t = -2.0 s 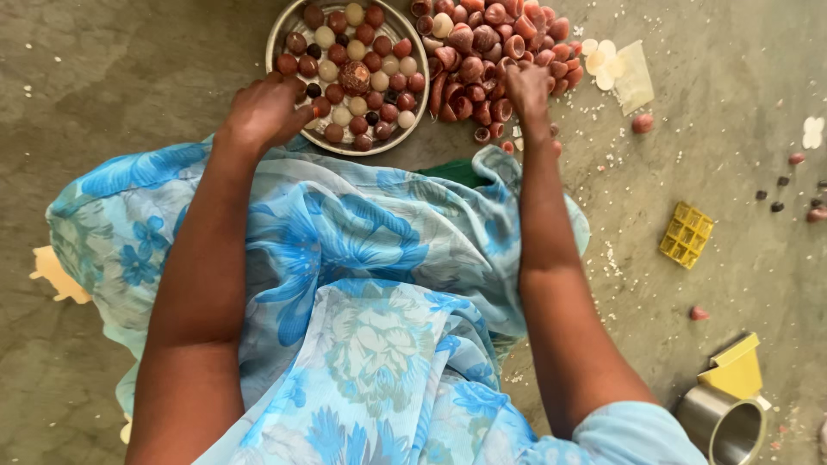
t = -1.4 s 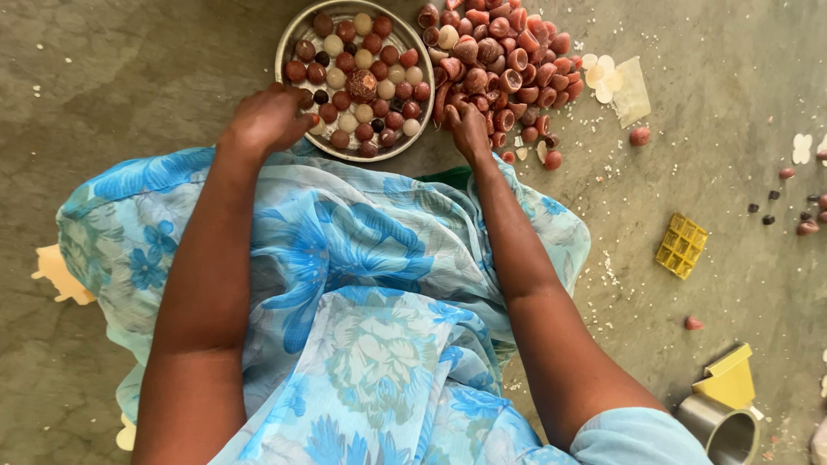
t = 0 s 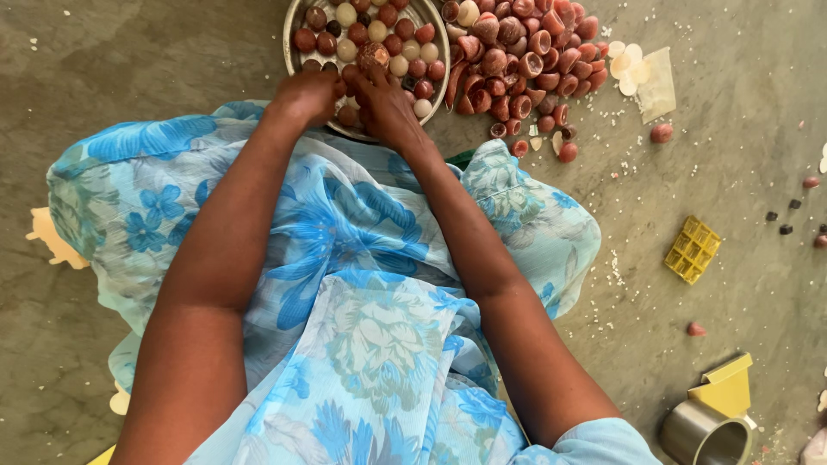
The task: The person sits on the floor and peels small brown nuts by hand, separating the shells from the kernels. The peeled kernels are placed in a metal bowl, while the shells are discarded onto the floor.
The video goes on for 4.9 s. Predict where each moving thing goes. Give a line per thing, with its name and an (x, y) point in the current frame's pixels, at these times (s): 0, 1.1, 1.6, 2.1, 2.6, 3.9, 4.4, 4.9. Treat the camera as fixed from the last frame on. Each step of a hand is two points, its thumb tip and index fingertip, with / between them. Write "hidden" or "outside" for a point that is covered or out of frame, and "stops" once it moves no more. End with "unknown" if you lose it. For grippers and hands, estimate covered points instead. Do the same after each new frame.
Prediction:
left hand: (336, 95)/(335, 82) (321, 58)/(311, 25) (351, 60)/(350, 38) (289, 19)/(287, 20) (300, 64)/(291, 52) (294, 51)/(291, 38) (308, 65)/(295, 55) (327, 51)/(319, 32)
right hand: (366, 104)/(348, 75) (357, 87)/(347, 63) (351, 77)/(352, 37) (355, 74)/(356, 64) (351, 77)/(349, 68) (357, 86)/(353, 73) (422, 98)/(431, 93) (489, 154)/(495, 153)

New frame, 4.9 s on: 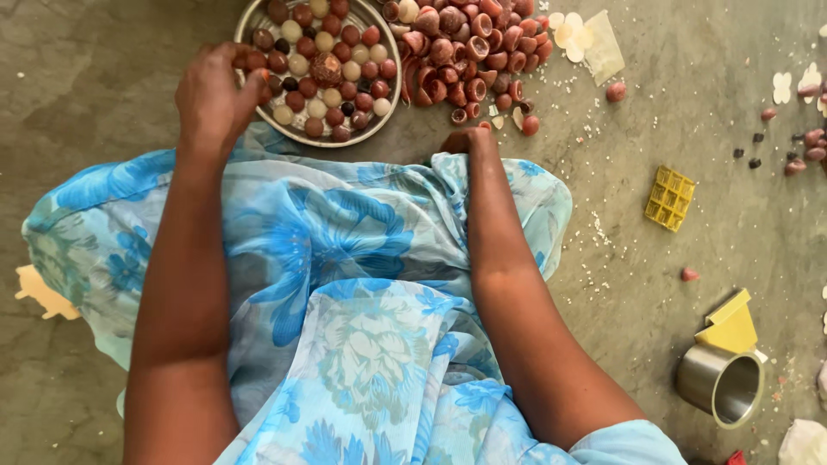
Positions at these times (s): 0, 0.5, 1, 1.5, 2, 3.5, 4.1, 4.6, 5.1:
left hand: (258, 76)/(246, 58) (135, 30)/(155, 45) (266, 107)/(256, 109) (257, 105)/(257, 100) (258, 109)/(259, 102) (283, 112)/(273, 101) (282, 111)/(270, 96) (290, 103)/(276, 88) (271, 82)/(258, 74)
right hand: (449, 147)/(455, 145) (474, 95)/(484, 89) (470, 99)/(485, 93) (474, 106)/(476, 106) (378, 97)/(370, 78) (354, 16)/outside (353, 18)/outside (513, 127)/(517, 126) (499, 60)/(498, 57)

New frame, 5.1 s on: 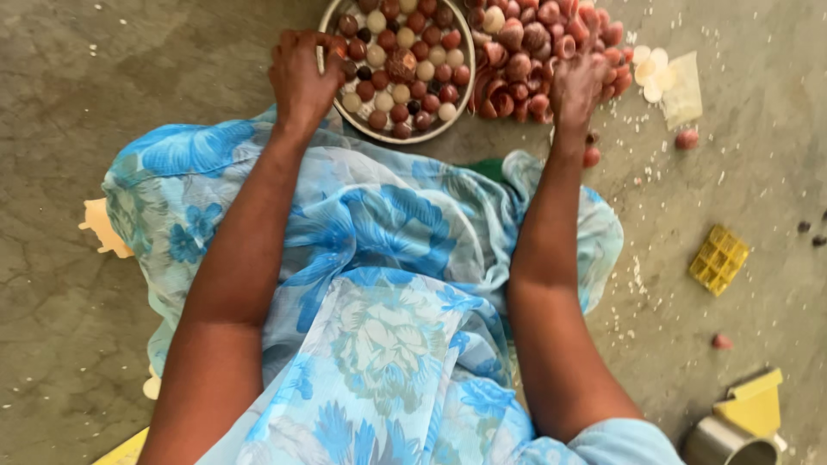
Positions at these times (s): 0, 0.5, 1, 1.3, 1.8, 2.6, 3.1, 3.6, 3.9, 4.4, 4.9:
reddish-brown round piece: hidden hidden (437, 96) (417, 103) hidden hidden hidden hidden hidden hidden hidden
left hand: (340, 57)/(328, 47) (352, 77)/(342, 57) (425, 126)/(421, 84) (416, 124)/(423, 87) outside outside outside (401, 0)/(461, 2) outside (294, 3)/outside (328, 29)/(325, 14)
right hand: (570, 71)/(570, 69) (490, 23)/(477, 35) (448, 69)/(440, 55) (435, 69)/(419, 55) (412, 81)/(425, 57) (359, 98)/(354, 78) (366, 94)/(361, 77) (437, 42)/(446, 7) (528, 64)/(567, 48) (540, 42)/(534, 28) (462, 53)/(471, 34)

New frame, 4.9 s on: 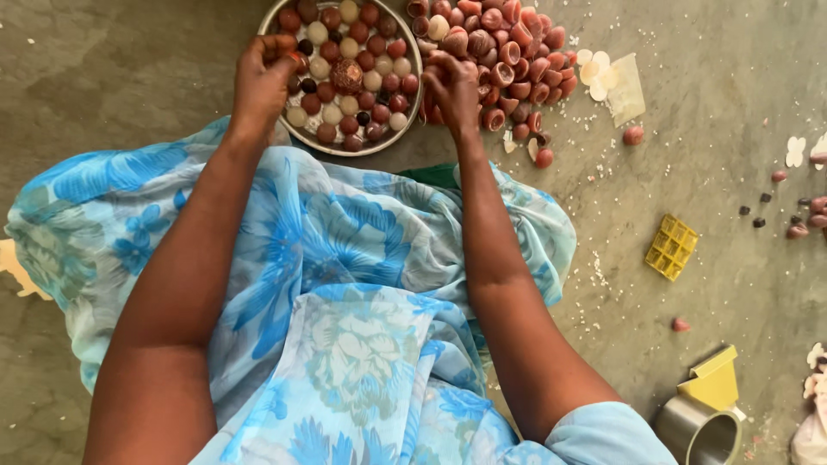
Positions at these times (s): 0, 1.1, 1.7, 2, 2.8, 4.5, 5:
left hand: (295, 56)/(291, 43) (313, 125)/(304, 107) (303, 117)/(306, 106) (305, 116)/(305, 108) (306, 116)/(305, 107) (314, 89)/(313, 76) unknown
right hand: (427, 72)/(434, 55) (317, 135)/(312, 113) (321, 134)/(313, 105) (323, 135)/(313, 103) (324, 132)/(314, 97) (482, 74)/(479, 77) unknown

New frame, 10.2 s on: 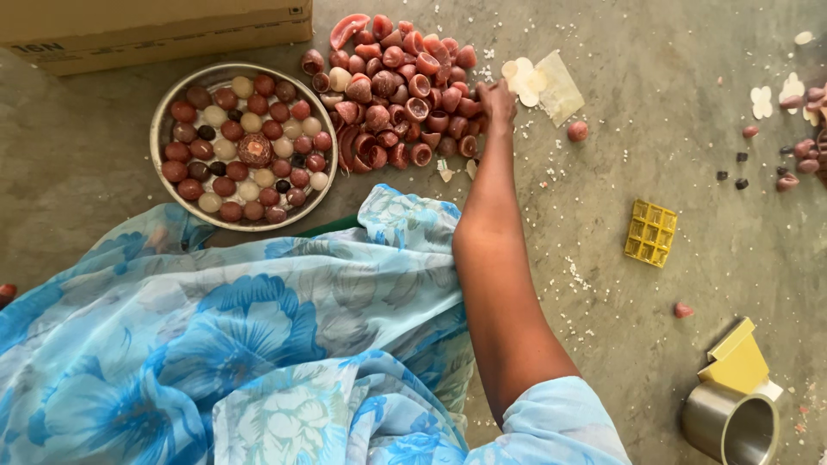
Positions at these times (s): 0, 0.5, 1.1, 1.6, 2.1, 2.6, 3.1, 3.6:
white round piece: (215, 116) (215, 116) (225, 92) (233, 74) (227, 80) (213, 78) (222, 83) (222, 83)
reddish-brown round piece: hidden hidden hidden (211, 180) (207, 178) (182, 174) hidden hidden
right hand: (478, 83)/(489, 88) (442, 22)/(429, 35) (190, 152)/(174, 126) (244, 88)/(221, 55) (239, 89)/(228, 73) (206, 92)/(190, 68) (174, 135)/(160, 106) (192, 145)/(177, 129)

